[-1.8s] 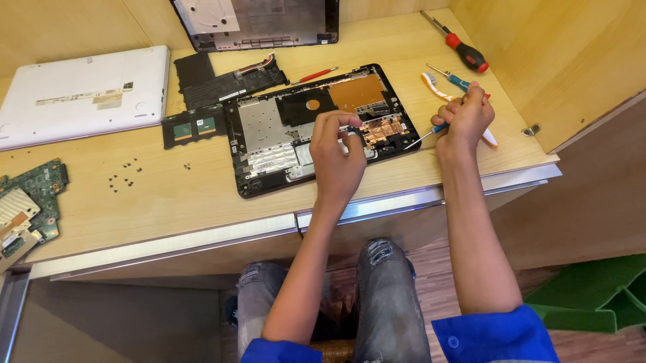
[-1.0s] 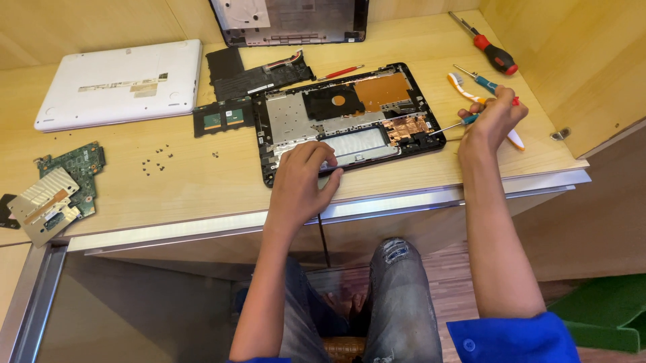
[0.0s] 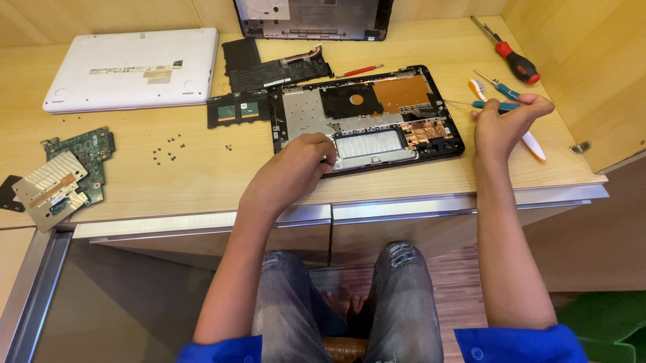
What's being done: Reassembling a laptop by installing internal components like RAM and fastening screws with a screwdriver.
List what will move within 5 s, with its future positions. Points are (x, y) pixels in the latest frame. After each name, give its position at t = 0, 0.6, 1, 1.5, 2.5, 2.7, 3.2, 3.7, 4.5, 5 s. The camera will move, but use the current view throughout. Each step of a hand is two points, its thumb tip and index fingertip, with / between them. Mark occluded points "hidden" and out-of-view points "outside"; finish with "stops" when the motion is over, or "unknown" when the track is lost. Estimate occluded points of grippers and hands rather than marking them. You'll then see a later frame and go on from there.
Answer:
small blue screwdriver with red cap: (488, 105) (486, 102) (488, 103) (488, 104) (485, 102) (481, 99) (473, 106) (467, 106) stops
left hand: (325, 164)/(328, 168) (312, 165)/(325, 168) (317, 164)/(326, 171) (317, 162)/(327, 165) (339, 155)/(329, 156) (336, 154)/(331, 159) (336, 154)/(325, 161) (329, 151)/(322, 157) (321, 161)/(324, 160) (142, 201)/(146, 196)
right hand: (498, 108)/(521, 102) (491, 101)/(515, 99) (491, 102)/(515, 101) (491, 104)/(517, 99) (491, 101)/(516, 100) (487, 100)/(509, 98) (477, 109)/(485, 101) (426, 127)/(429, 119) (410, 139)/(409, 137) unknown

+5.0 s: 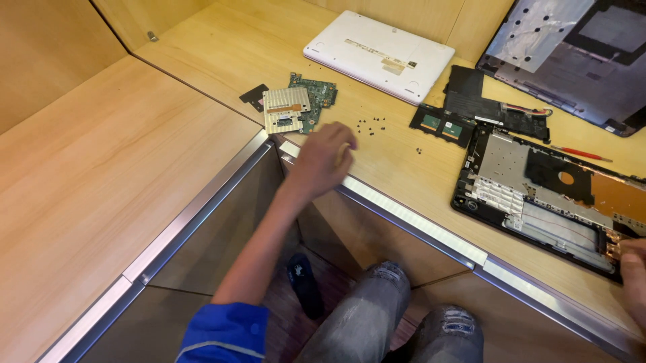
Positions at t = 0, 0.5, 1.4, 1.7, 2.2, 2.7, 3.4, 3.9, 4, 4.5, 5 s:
thin red and black wire: hidden hidden (574, 239) (586, 243) (585, 256) (589, 259) (562, 247) (558, 245) stops
left hand: (347, 151)/(353, 150) (275, 135)/(268, 119) (534, 234)/(549, 223) (556, 241)/(564, 233) (560, 246)/(565, 249) (564, 252)/(576, 253) (512, 228)/(537, 224) (511, 229)/(524, 228) (512, 229)/(521, 229) (513, 228)/(513, 226) (509, 230)/(508, 228)

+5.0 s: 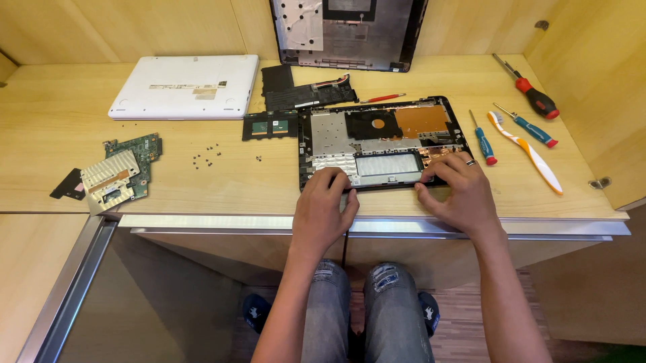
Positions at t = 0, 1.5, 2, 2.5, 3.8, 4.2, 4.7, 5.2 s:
small blue screwdriver with red cap: (482, 139) (482, 139) (482, 139) (482, 139) (497, 137) (487, 144) stops
thin red and black wire: (388, 186) (357, 190) (360, 189) (385, 188) (393, 185) (426, 182) (424, 184) (416, 182)
left hand: (350, 192)/(346, 192) (350, 194)/(344, 192) (351, 194)/(344, 192) (348, 192)/(342, 193) (363, 190)/(356, 179) (412, 191)/(413, 180) (426, 190)/(419, 185) (420, 181)/(413, 179)
right hand: (419, 184)/(424, 181) (367, 192)/(369, 189) (365, 192)/(370, 191) (423, 173)/(427, 176) (504, 160)/(509, 147) (494, 163)/(501, 151) stops

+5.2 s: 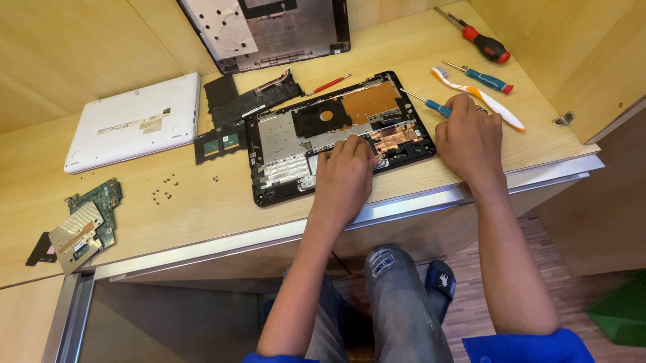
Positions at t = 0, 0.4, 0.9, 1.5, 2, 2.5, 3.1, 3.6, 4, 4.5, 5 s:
small blue screwdriver with red cap: (435, 106) (435, 107) (433, 105) (435, 107) (435, 108) (436, 98) (340, 101) (347, 96) (370, 83) (413, 64) (413, 90)
thin red and black wire: (368, 166) (360, 166) (351, 165) (347, 167) (348, 168) (346, 169) hidden hidden hidden (346, 165) (349, 165)
left hand: (375, 163)/(368, 162) (378, 163)/(367, 165) (334, 164)/(321, 173) (323, 170)/(316, 173) (324, 172)/(317, 168) (323, 171)/(319, 169) (324, 160)/(313, 163) (332, 163)/(313, 162) (326, 161)/(319, 166) (328, 162)/(319, 167) (327, 159)/(320, 171)
right hand: (447, 125)/(451, 109) (448, 125)/(452, 110) (454, 119)/(454, 108) (456, 122)/(457, 109) (457, 122)/(460, 109) (446, 115)/(454, 101) (356, 115)/(367, 109) (362, 109)/(371, 107) (379, 97)/(379, 99) (399, 84)/(401, 84) (412, 103)/(412, 99)

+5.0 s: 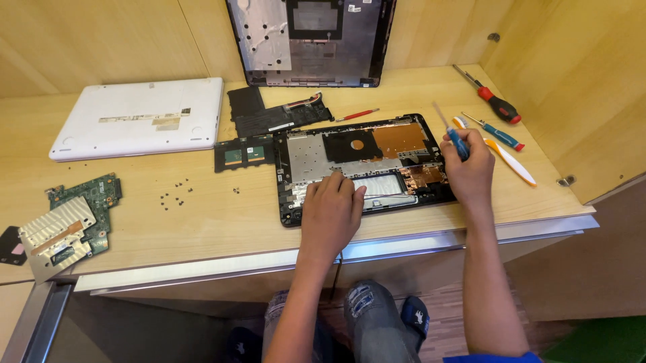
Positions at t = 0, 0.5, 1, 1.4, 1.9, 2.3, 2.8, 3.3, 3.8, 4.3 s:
small blue screwdriver with red cap: (454, 136) (444, 163) (439, 165) (432, 164) (431, 163) (432, 160) (433, 160) (443, 174) (422, 189) (417, 187)
thin red and black wire: (386, 197) (386, 197) (385, 196) (384, 195) (385, 195) (383, 196) (384, 196) (385, 196) (380, 196) (372, 197)
left hand: (365, 188)/(352, 199) (363, 190)/(351, 205) (363, 191)/(350, 208) (363, 190)/(350, 208) (363, 191)/(351, 207) (357, 193)/(350, 206) (354, 194)/(348, 207) (353, 195)/(349, 207) (345, 195)/(341, 205) (337, 197)/(330, 208)
right hand: (446, 147)/(445, 143) (429, 168)/(428, 158) (430, 171)/(430, 166) (429, 171)/(430, 170) (431, 171)/(430, 171) (432, 168)/(433, 170) (431, 169)/(433, 170) (422, 173)/(429, 171) (407, 195)/(407, 187) (407, 196)/(406, 184)

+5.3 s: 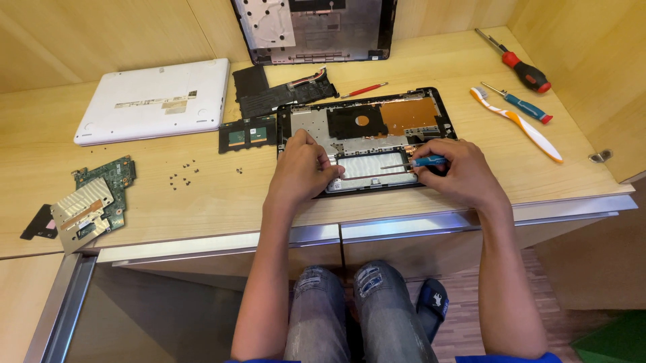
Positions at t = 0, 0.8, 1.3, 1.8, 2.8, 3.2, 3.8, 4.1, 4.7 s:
small blue screwdriver with red cap: (422, 161) (421, 159) (422, 159) (429, 146) (470, 120) (493, 95) (489, 119) (481, 120) (480, 114)
thin red and black wire: (373, 176) (375, 175) (376, 175) (388, 176) (381, 178) (381, 180) stops
left hand: (338, 171)/(326, 175) (344, 169)/(330, 174) (342, 169)/(331, 172) (357, 180)/(344, 172) (337, 179)/(330, 181) (329, 181)/(334, 175) stops
right hand: (418, 174)/(413, 161) (417, 172)/(414, 159) (418, 171)/(414, 159) (429, 155)/(422, 150) (479, 128)/(479, 113) (473, 130)/(481, 94) (488, 122)/(486, 106) (479, 131)/(475, 111) (481, 133)/(474, 112)

